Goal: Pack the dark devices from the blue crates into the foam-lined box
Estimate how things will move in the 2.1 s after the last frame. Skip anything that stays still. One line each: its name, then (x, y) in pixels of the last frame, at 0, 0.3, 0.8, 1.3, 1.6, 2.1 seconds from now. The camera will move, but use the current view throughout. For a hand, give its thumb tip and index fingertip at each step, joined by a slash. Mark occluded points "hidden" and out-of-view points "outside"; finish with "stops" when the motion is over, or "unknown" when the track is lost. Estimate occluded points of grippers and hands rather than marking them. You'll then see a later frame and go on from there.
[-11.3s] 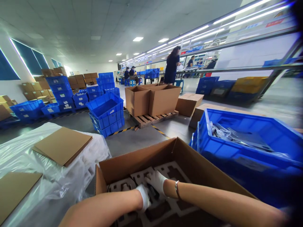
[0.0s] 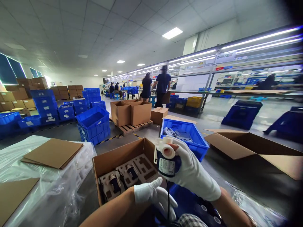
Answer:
dark blue corded device with white cap: (168, 161) (173, 151) (169, 150) (158, 150) (153, 152) (145, 162)
left hand: (159, 175)/(179, 207) (153, 187)/(162, 221) (134, 170)/(136, 169) (129, 168)/(133, 167) (134, 167)/(133, 169) (139, 172)/(140, 173)
right hand: (162, 164)/(167, 144) (168, 157)/(175, 135) (165, 155)/(168, 140) (157, 154)/(156, 140) (154, 156)/(149, 146) (152, 170)/(142, 159)

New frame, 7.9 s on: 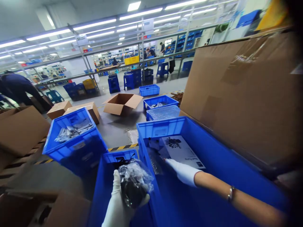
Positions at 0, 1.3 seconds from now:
right hand: (181, 173)/(164, 159) (188, 169)/(179, 156)

